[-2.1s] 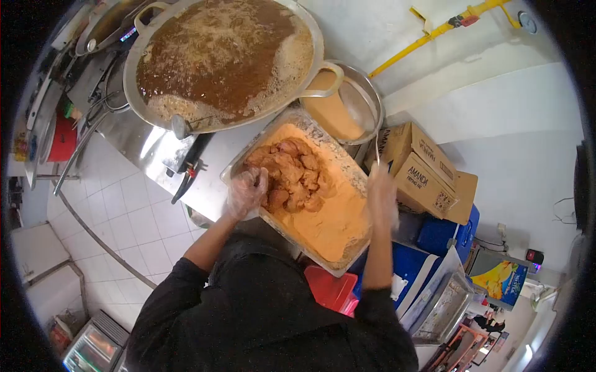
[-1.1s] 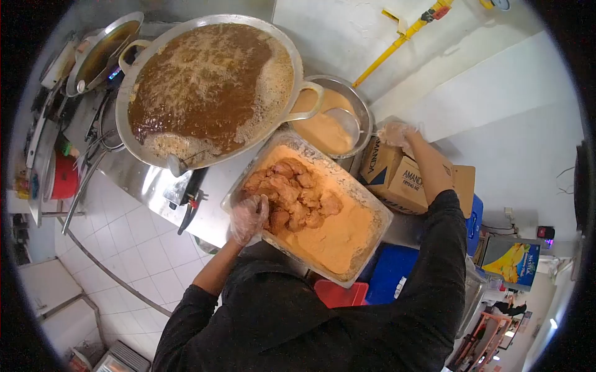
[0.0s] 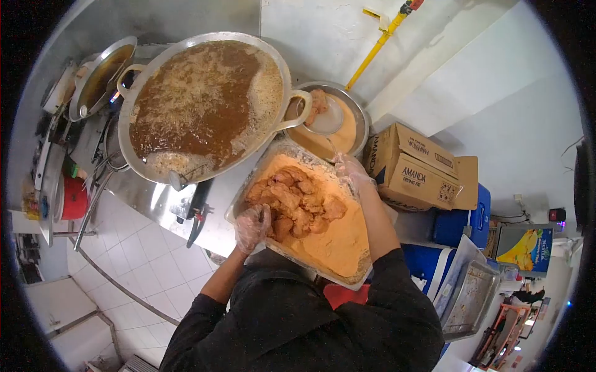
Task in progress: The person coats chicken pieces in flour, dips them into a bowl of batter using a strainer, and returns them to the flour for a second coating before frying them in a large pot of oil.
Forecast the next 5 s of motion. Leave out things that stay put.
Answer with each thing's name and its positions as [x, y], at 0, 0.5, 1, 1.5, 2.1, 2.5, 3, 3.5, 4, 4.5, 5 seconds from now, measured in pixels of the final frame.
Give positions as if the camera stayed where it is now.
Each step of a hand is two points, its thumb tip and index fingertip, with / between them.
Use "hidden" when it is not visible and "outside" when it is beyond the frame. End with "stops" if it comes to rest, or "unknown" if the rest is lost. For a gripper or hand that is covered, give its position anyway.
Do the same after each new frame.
small metal mesh strainer: [326, 119] [353, 98] [360, 101] [316, 207] [348, 120] [335, 113] [320, 118] [344, 108] [338, 131] [312, 120] [336, 115]
large battered chicken piece: [317, 104] [344, 80] [353, 80] [320, 156] [289, 225] stops
right hand: [342, 152]/[334, 162] [363, 149]/[356, 159] [372, 159]/[364, 166] [333, 270]/[338, 265] [353, 159]/[355, 159] [336, 147]/[334, 151] [341, 156]/[335, 161] [366, 135]/[368, 139] [358, 161]/[359, 165] [331, 148]/[326, 155] [348, 152]/[341, 159]

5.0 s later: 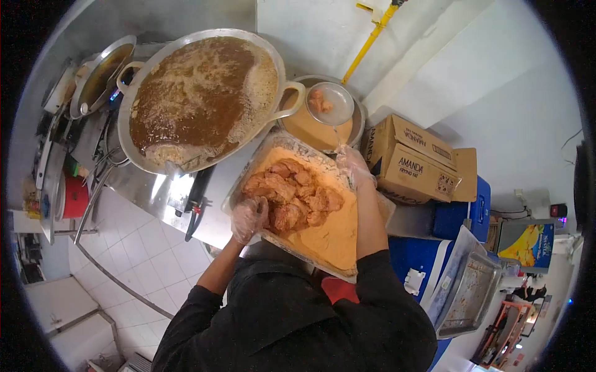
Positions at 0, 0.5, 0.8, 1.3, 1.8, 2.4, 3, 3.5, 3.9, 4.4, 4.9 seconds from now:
small metal mesh strainer: [331, 106] [351, 113] [350, 108] [315, 126] [320, 153] [320, 153] [320, 153] [320, 153] hidden hidden hidden
wire frying skimmer: hidden hidden hidden hidden hidden [129, 133] [129, 133] [129, 133] [129, 136] [101, 105] [250, 77]
left hand: [265, 202]/[260, 206] [260, 199]/[255, 207] [259, 198]/[255, 208] [260, 200]/[256, 208] [247, 215]/[248, 211] [181, 217]/[177, 222] [74, 179]/[74, 179] [86, 184]/[89, 183] [118, 232]/[119, 231] [173, 289]/[174, 288] [168, 275]/[167, 275]
right hand: [343, 143]/[337, 150] [360, 163]/[359, 169] [356, 133]/[356, 132] [333, 154]/[334, 154] [343, 226]/[343, 224] [321, 231]/[323, 226] [138, 261]/[143, 251] [110, 222]/[115, 225] [125, 176]/[127, 183] [107, 191]/[113, 198] [261, 127]/[275, 129]

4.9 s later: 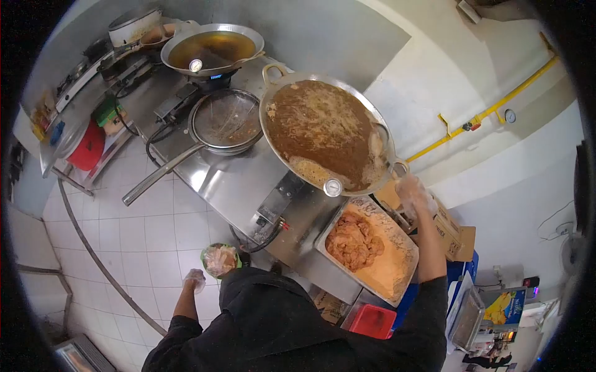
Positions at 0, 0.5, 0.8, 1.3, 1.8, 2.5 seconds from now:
wire frying skimmer: [380, 144] [347, 149] [341, 138] [342, 142] [344, 123] [389, 127]
left hand: [205, 280]/[201, 280] [211, 306]/[209, 306] [217, 309]/[216, 310] [215, 302]/[213, 301] [215, 283]/[212, 282] [262, 222]/[258, 222]
right hand: [401, 185]/[405, 189] [362, 161]/[368, 168] [366, 153]/[370, 161] [372, 164]/[375, 174] [387, 172]/[391, 173] [416, 190]/[416, 194]

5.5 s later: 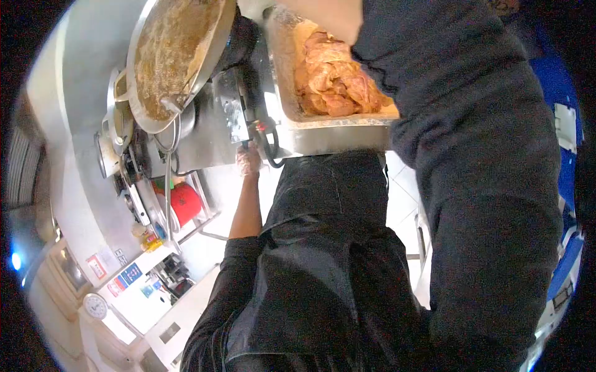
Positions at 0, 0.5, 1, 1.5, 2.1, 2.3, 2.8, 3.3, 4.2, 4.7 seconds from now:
wire frying skimmer: hidden outside [141, 37] [102, 29] [153, 27] [149, 38] [145, 62] [134, 52] [112, 66] [102, 185]

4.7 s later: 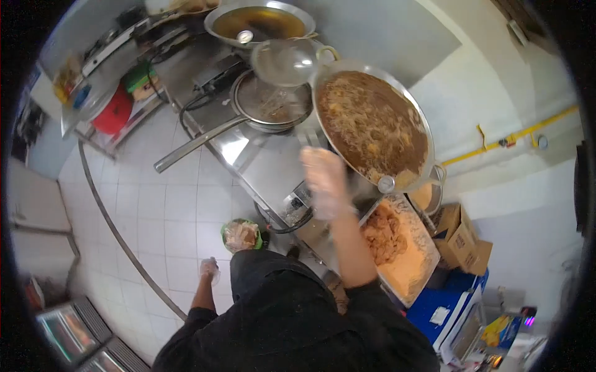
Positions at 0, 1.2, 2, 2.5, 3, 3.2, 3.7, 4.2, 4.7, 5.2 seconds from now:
left hand: [215, 261]/[215, 264] [343, 246]/[334, 249] [375, 283]/[372, 279] [395, 255]/[385, 255] [381, 263]/[379, 267] [380, 269]/[377, 271] [385, 273]/[382, 274] [393, 266]/[389, 270] [367, 239]/[366, 234] [385, 248]/[381, 241]
right hand: [312, 148]/[310, 167] [420, 264]/[419, 265] [403, 270]/[403, 267] [409, 254]/[401, 251] [400, 254]/[403, 253] [392, 271]/[393, 266] [394, 276]/[394, 271] [399, 267]/[392, 266] [392, 226]/[397, 216] [415, 246]/[415, 243]

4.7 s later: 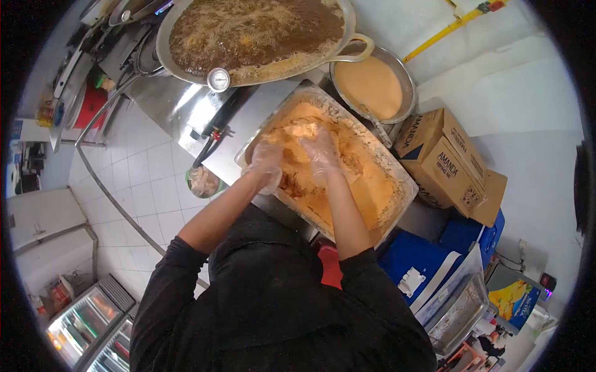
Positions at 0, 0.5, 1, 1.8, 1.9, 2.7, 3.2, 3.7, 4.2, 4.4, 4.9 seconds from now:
pile of raw chicken pieces: [298, 158] [309, 156] [299, 153] [299, 153] [299, 153] [309, 166] [322, 176] [318, 183] [338, 184] [338, 185] [334, 189]
left hand: [276, 161]/[276, 154] [300, 171]/[297, 162] [328, 209]/[329, 202] [346, 187]/[343, 178] [330, 169]/[327, 158] [293, 149]/[289, 139] [290, 156]/[283, 149] [278, 165]/[275, 153] [311, 150]/[307, 133] [337, 137]/[330, 125] [352, 157]/[351, 154]
right hand: [302, 138]/[321, 126] [373, 169]/[376, 166] [342, 205]/[343, 201] [342, 178]/[341, 176] [336, 155]/[338, 150] [301, 136]/[306, 127] [316, 129]/[323, 120] [302, 166]/[306, 158] [366, 207]/[377, 192] [385, 189]/[392, 186] [354, 167]/[356, 166]

